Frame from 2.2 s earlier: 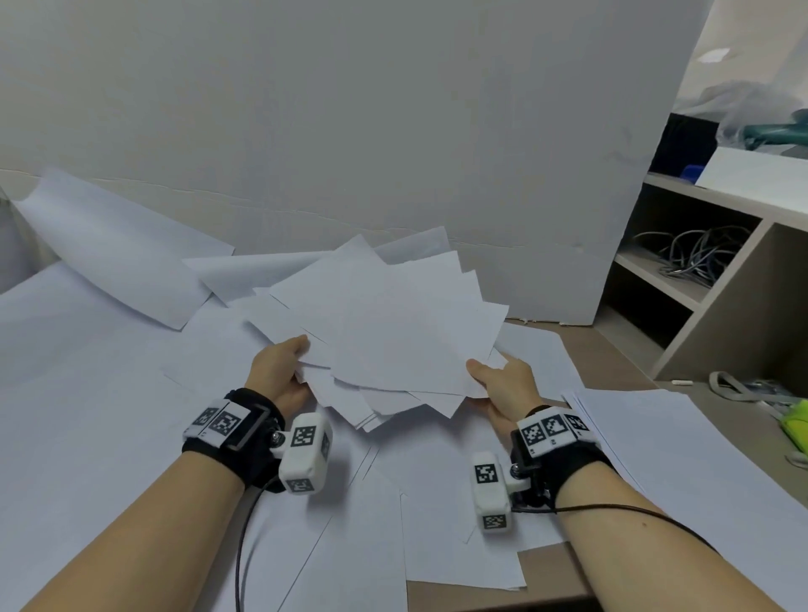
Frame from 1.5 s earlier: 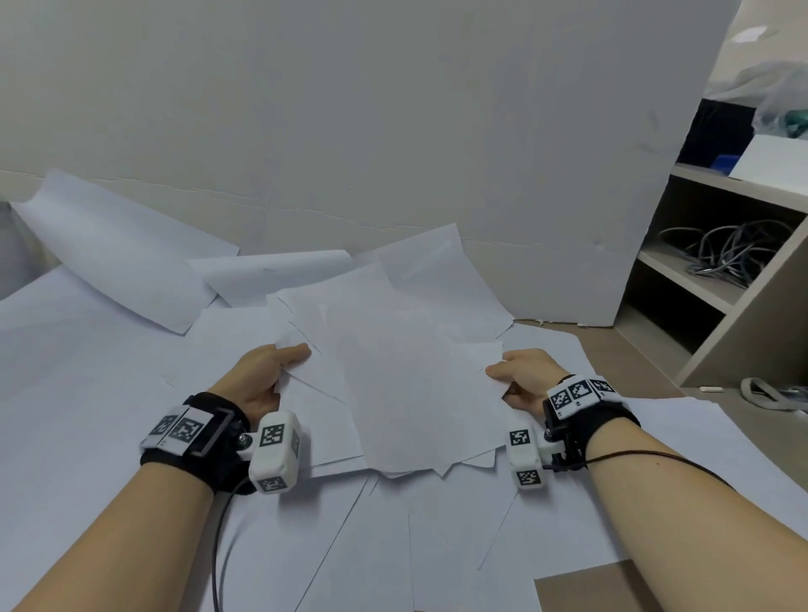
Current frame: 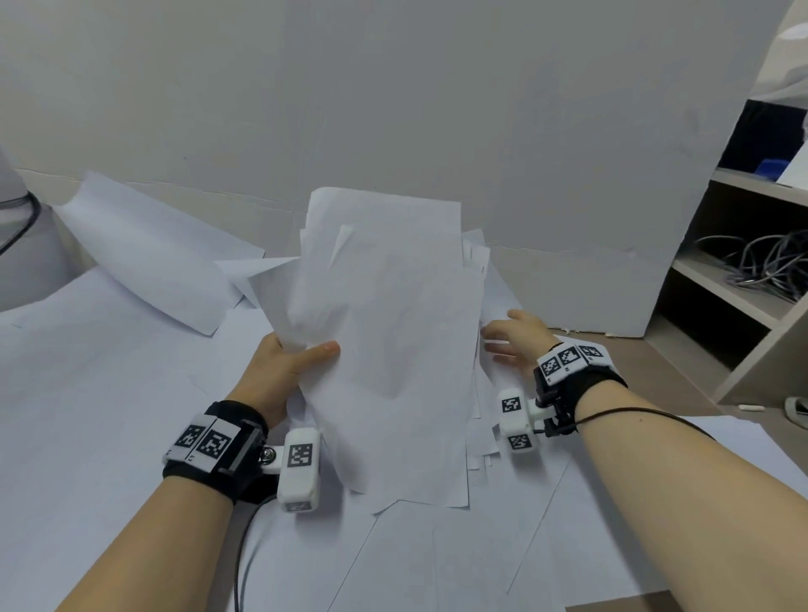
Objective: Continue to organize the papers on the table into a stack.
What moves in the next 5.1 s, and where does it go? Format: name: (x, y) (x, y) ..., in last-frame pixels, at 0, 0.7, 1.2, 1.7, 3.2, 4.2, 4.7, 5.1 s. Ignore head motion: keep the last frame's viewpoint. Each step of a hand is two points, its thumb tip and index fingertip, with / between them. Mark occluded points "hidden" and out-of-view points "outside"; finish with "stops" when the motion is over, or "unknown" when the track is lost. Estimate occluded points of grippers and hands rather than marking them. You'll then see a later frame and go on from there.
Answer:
stack of white paper sheets: (389, 347) (378, 315) (372, 342) (359, 356) (372, 351) (396, 381) (440, 380) (451, 373)
left hand: (335, 347)/(337, 332) (315, 332)/(310, 313) (304, 349)/(307, 330) (314, 367)/(314, 355) (327, 371)/(331, 355) (335, 396)/(344, 375) (389, 393)/(389, 379) (393, 376)/(398, 373)
right hand: (482, 336)/(500, 317) (451, 316)/(440, 339) (457, 306)/(457, 314) (546, 215)/(546, 214) (494, 345)/(510, 350) (618, 243)/(611, 248) (745, 142)/(724, 137) (617, 310)/(614, 312)

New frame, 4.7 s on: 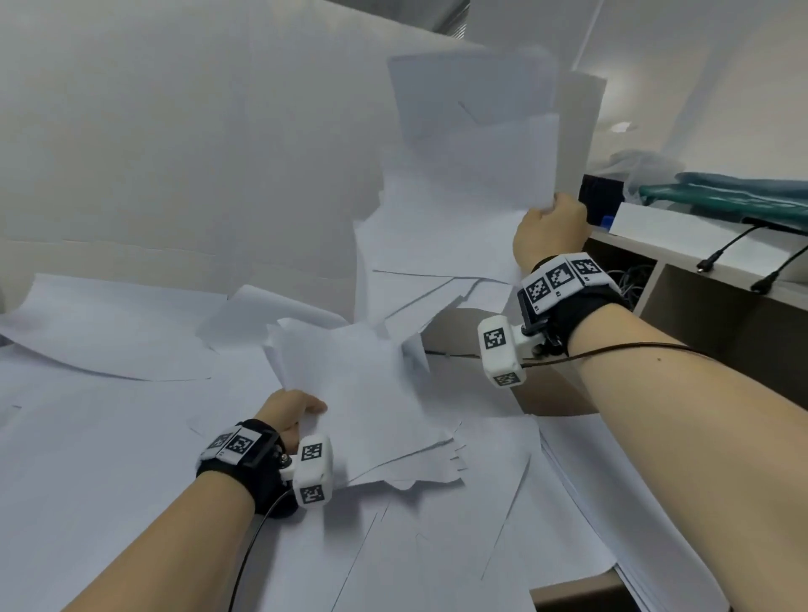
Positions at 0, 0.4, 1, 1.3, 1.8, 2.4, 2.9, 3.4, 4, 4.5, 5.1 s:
stack of white paper sheets: (366, 401) (372, 392) (354, 381) (345, 394) (324, 398) (329, 408) (326, 404) (335, 436) (330, 433) (313, 404) (308, 438)
left hand: (320, 416)/(321, 405) (322, 398)/(328, 397) (327, 388)/(343, 389) (301, 420)/(299, 409) (252, 410)/(257, 396) (260, 405)/(269, 388) (255, 388)/(263, 373) (280, 422)/(278, 398) (258, 419)/(258, 406) (252, 400)/(253, 382) (253, 420)/(262, 400)
right hand: (549, 209)/(540, 205) (496, 329)/(498, 332) (403, 425)/(402, 420) (397, 405)/(396, 406) (456, 367)/(452, 360) (409, 356)/(407, 353) (396, 360)/(390, 361) (388, 380)/(388, 380) (412, 403)/(420, 411) (397, 375)/(412, 386) (417, 331)/(419, 341)

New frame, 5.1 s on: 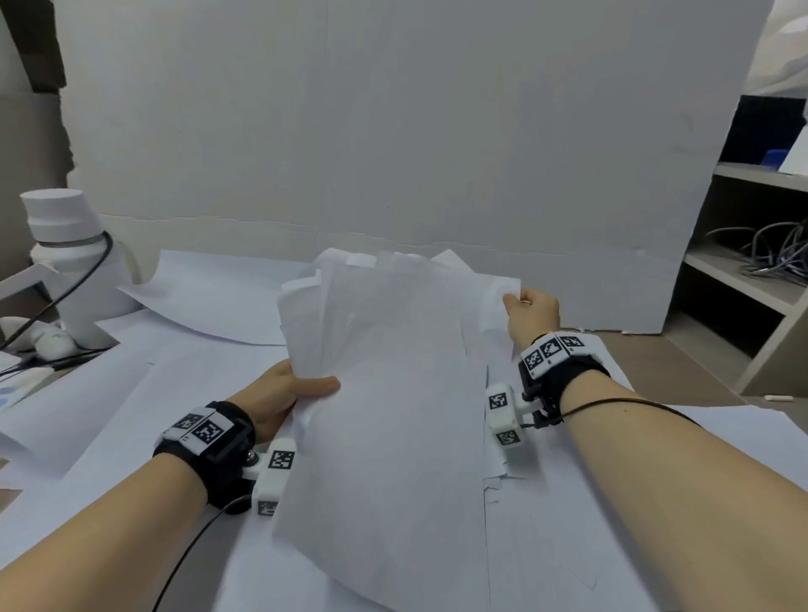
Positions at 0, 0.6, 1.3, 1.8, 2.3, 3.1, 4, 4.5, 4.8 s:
stack of white paper sheets: (394, 410) (410, 403) (403, 385) (394, 360) (412, 391) (407, 363) (427, 325) (432, 328) (445, 319)
left hand: (341, 390)/(348, 370) (354, 378)/(359, 383) (340, 375)/(334, 365) (324, 347)/(325, 336) (357, 365)/(349, 358) (372, 331)/(372, 320) (406, 152)/(413, 129) (387, 181)/(363, 164) (358, 153)/(357, 153)
right hand: (510, 302)/(512, 313) (462, 371)/(470, 367) (486, 336)/(504, 353) (513, 330)/(515, 330) (486, 363)/(491, 367) (451, 336)/(450, 328) (471, 286)/(476, 276) (479, 287)/(481, 283) (498, 276)/(502, 270)

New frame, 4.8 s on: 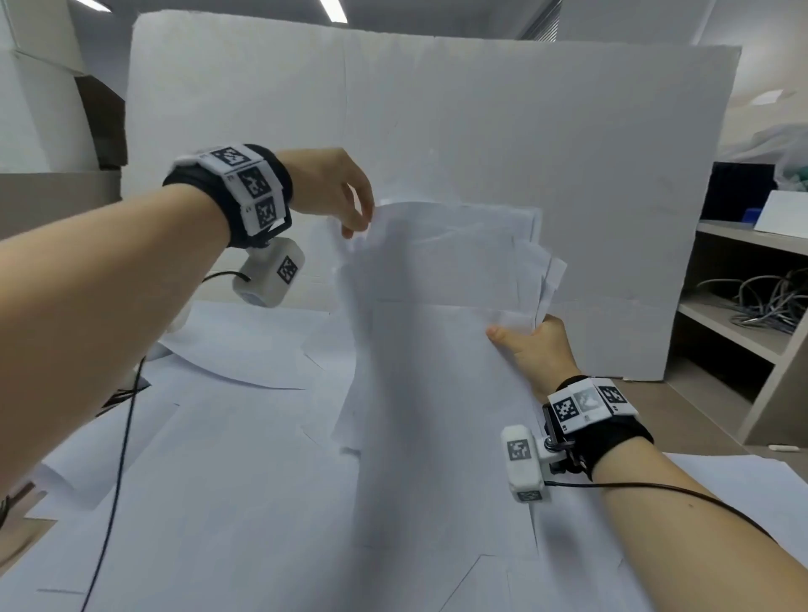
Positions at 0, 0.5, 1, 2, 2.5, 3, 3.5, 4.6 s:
stack of white paper sheets: (442, 366) (441, 293) (418, 314) (398, 287) (404, 285) (404, 289) (406, 279) (379, 341)
left hand: (366, 226)/(365, 226) (396, 314)/(384, 291) (381, 299)/(366, 274) (367, 275)/(358, 263) (368, 279)/(361, 260) (370, 288)/(366, 273) (365, 261)/(352, 268) (304, 333)/(296, 326)
right hand: (490, 327)/(494, 322) (494, 277)/(500, 274) (466, 298)/(491, 294) (432, 297)/(436, 301) (442, 280)/(453, 266) (444, 279)/(455, 270) (441, 287)/(449, 292) (446, 336)/(442, 326)

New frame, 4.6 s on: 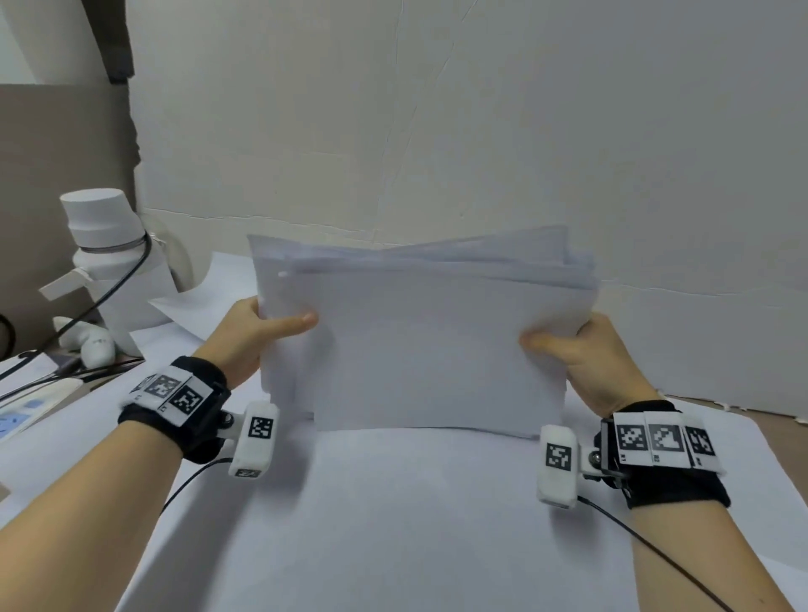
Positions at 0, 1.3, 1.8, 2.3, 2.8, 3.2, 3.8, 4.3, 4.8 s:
left hand: (317, 319)/(314, 303) (362, 284)/(296, 189) (358, 295)/(316, 258) (357, 290)/(300, 238) (351, 280)/(317, 222) (361, 302)/(327, 261) (362, 298)/(300, 221) (358, 290)/(315, 221) (336, 314)/(339, 295)
right hand: (524, 340)/(520, 326) (544, 296)/(545, 246) (538, 301)/(624, 253) (540, 313)/(607, 250) (544, 293)/(538, 262) (528, 308)/(613, 253) (533, 318)/(585, 251) (529, 304)/(554, 238) (517, 347)/(518, 322)

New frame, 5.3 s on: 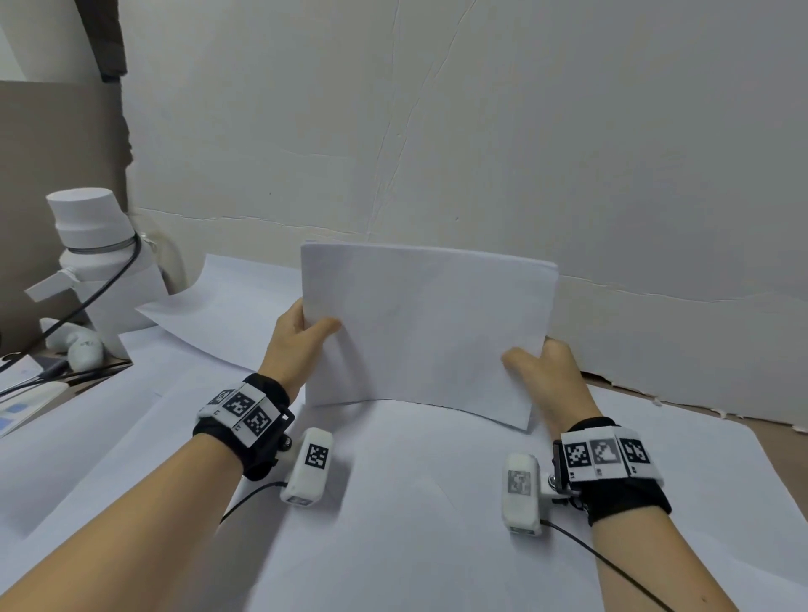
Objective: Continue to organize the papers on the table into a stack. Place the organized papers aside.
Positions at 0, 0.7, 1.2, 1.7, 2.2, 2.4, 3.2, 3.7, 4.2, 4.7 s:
stack of white paper sheets: (425, 331) (568, 207) (785, 377) outside outside outside stops
left hand: (338, 321)/(342, 308) (460, 276)/(463, 298) (720, 429)/(676, 365) outside outside outside (427, 588)/(396, 469) (426, 544)/(388, 456) (454, 508)/(398, 449) (479, 372)/(436, 362)
right hand: (508, 358)/(504, 361) (678, 342)/(696, 335) outside unknown

